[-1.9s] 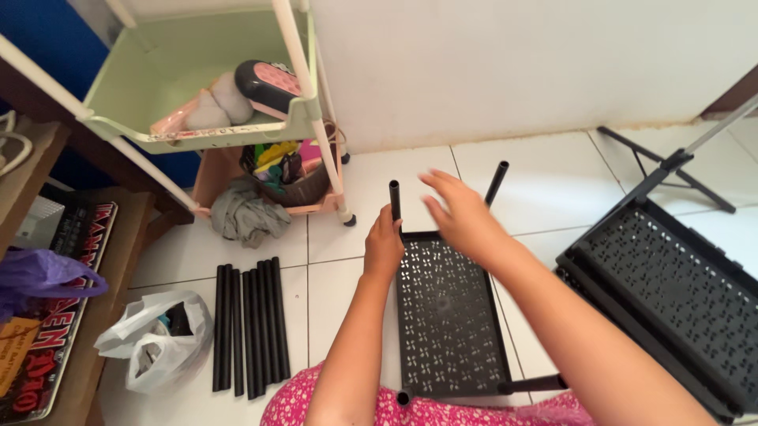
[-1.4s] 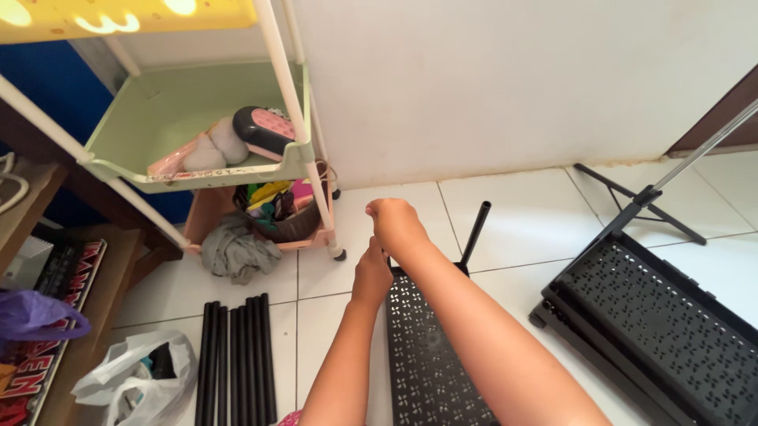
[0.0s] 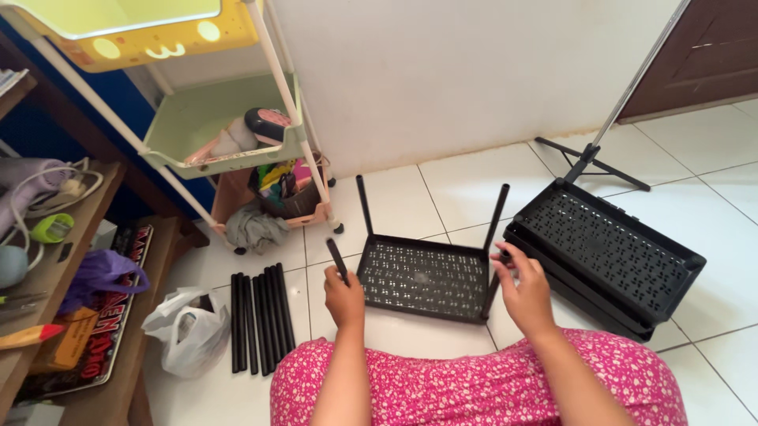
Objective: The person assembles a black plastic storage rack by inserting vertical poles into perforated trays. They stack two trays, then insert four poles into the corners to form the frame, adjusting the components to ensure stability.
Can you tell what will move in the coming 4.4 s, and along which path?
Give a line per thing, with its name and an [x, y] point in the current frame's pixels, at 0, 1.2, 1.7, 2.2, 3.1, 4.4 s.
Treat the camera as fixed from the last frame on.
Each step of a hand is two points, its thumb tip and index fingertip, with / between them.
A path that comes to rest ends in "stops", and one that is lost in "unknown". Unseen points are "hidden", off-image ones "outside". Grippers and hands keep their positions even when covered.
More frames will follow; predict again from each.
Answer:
left hand: [350, 272]/[338, 269] [354, 280]/[355, 285] [357, 268]/[354, 268] [334, 249]/[349, 247] [339, 258]/[351, 265] [337, 259]/[355, 265]
right hand: [495, 265]/[499, 244] [500, 243]/[497, 262] [509, 248]/[506, 267] [506, 246]/[502, 266] [505, 246]/[503, 266] [506, 236]/[501, 240]

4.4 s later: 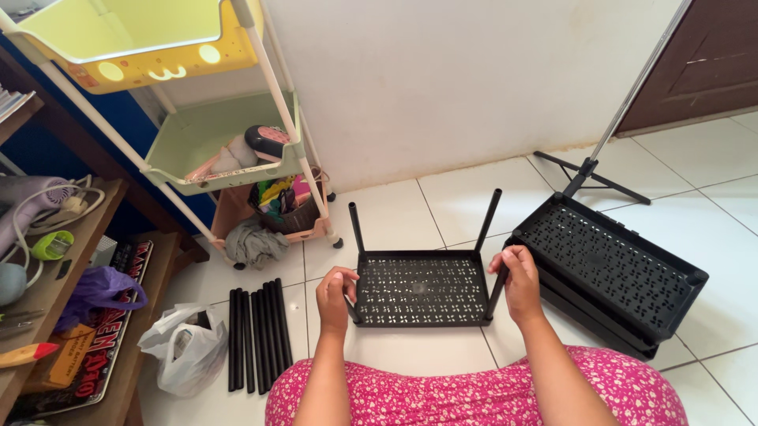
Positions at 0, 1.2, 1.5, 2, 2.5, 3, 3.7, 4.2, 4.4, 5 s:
black perforated tray with side hooks: [609, 263] [609, 263] [609, 263] [609, 263] [609, 263] [607, 262] [606, 248] [570, 182] [527, 192] [467, 241]
left hand: [338, 274]/[356, 280] [338, 274]/[355, 273] [339, 275]/[355, 274] [339, 274]/[356, 274] [336, 272]/[352, 276] [338, 270]/[351, 275] [336, 271]/[350, 274] [342, 265]/[334, 258] [344, 257]/[326, 249] [386, 242]/[371, 232]
right hand: [508, 252]/[503, 255] [502, 249]/[500, 242] [505, 249]/[486, 251] [506, 251]/[485, 252] [511, 242]/[502, 236] [572, 291]/[580, 274] [597, 265]/[590, 253] [580, 245]/[564, 232] [555, 259]/[537, 247] [510, 280]/[496, 279]

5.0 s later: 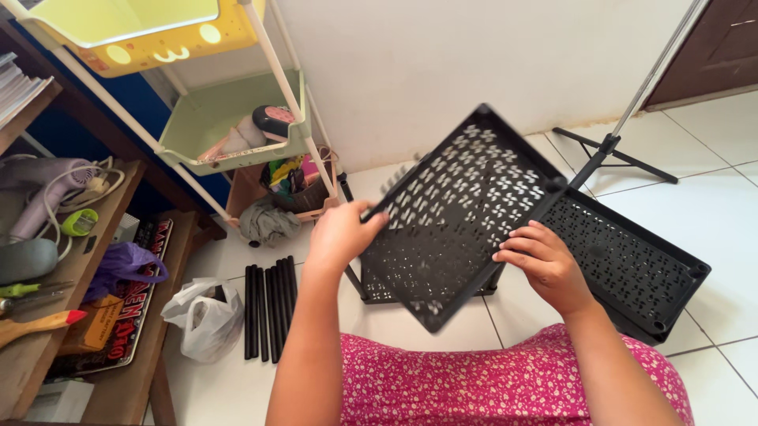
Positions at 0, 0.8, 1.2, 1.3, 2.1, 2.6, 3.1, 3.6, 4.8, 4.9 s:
black perforated tray with side hooks: [462, 214] [427, 163] [451, 150] [457, 144] [429, 194] [423, 201] stops
left hand: [389, 216]/[375, 207] [445, 220]/[436, 210] [481, 236]/[463, 213] [471, 229]/[446, 202] [345, 230]/[337, 212] [348, 248]/[336, 228] [353, 252]/[348, 238] [348, 257]/[338, 238] [339, 258]/[333, 233] [340, 258]/[333, 233]
right hand: [512, 255]/[497, 253] [476, 276]/[511, 209] [486, 255]/[523, 238] [497, 252]/[538, 239] [501, 255]/[525, 239] [498, 257]/[515, 239] [507, 250]/[519, 233] stops

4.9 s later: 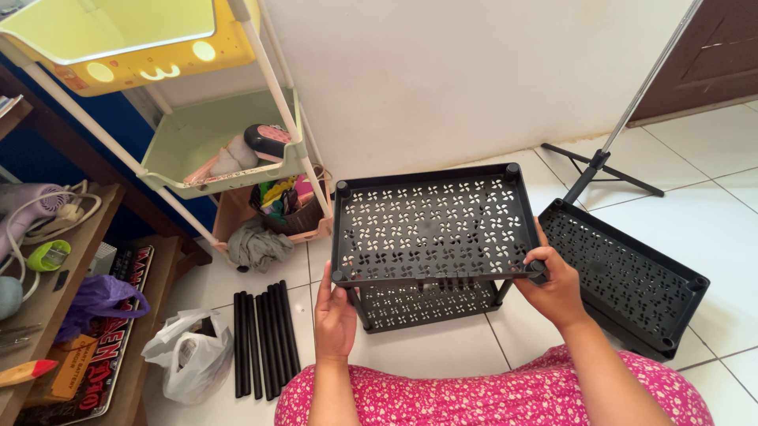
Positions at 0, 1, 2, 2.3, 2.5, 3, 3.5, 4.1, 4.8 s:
left hand: [341, 290]/[332, 262] [344, 293]/[335, 265] [334, 290]/[334, 266] [325, 293]/[332, 266] [333, 285]/[330, 267] stops

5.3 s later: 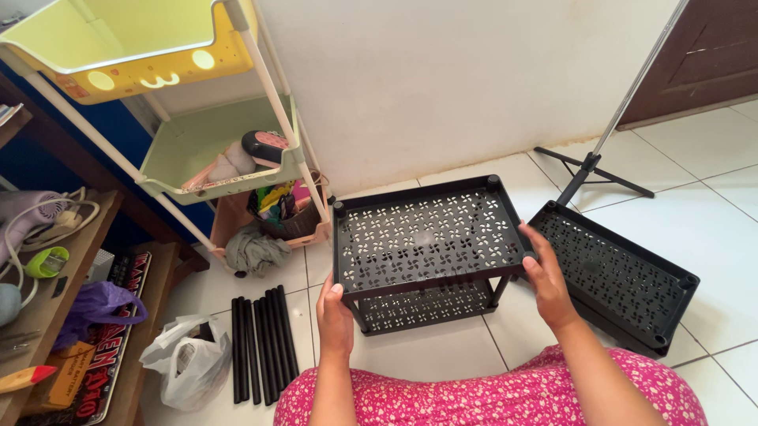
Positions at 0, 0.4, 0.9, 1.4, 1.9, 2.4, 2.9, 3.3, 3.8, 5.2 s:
right hand: [528, 260]/[523, 229] [530, 258]/[508, 248] [533, 253]/[510, 256] [531, 250]/[509, 256] [530, 251]/[512, 256] [523, 267]/[527, 233] [524, 264]/[526, 245] [523, 265]/[525, 246] [536, 250]/[527, 251] [530, 250]/[517, 254]

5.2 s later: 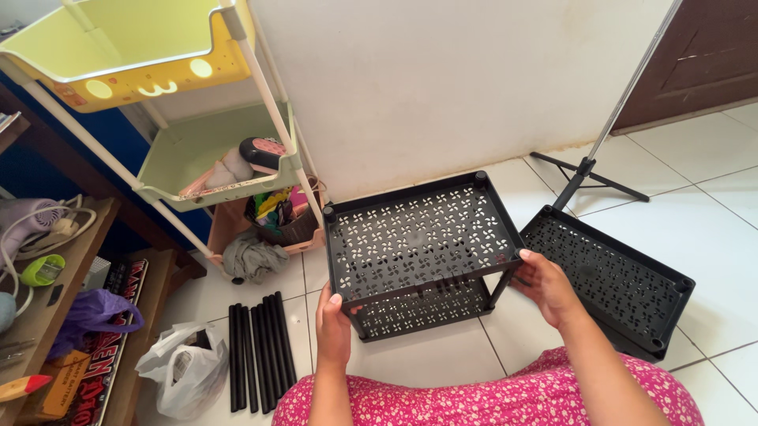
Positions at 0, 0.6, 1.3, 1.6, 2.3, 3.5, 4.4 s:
left hand: [337, 296]/[346, 273] [336, 297]/[344, 272] [335, 287]/[345, 272] [333, 290]/[344, 276] [323, 295]/[346, 291] [342, 302]/[353, 288] [438, 310]/[427, 303]
right hand: [526, 252]/[513, 256] [527, 251]/[513, 255] [524, 249]/[514, 255] [521, 246]/[509, 253] [522, 245]/[510, 251] [509, 251]/[508, 235] [459, 310]/[459, 280]

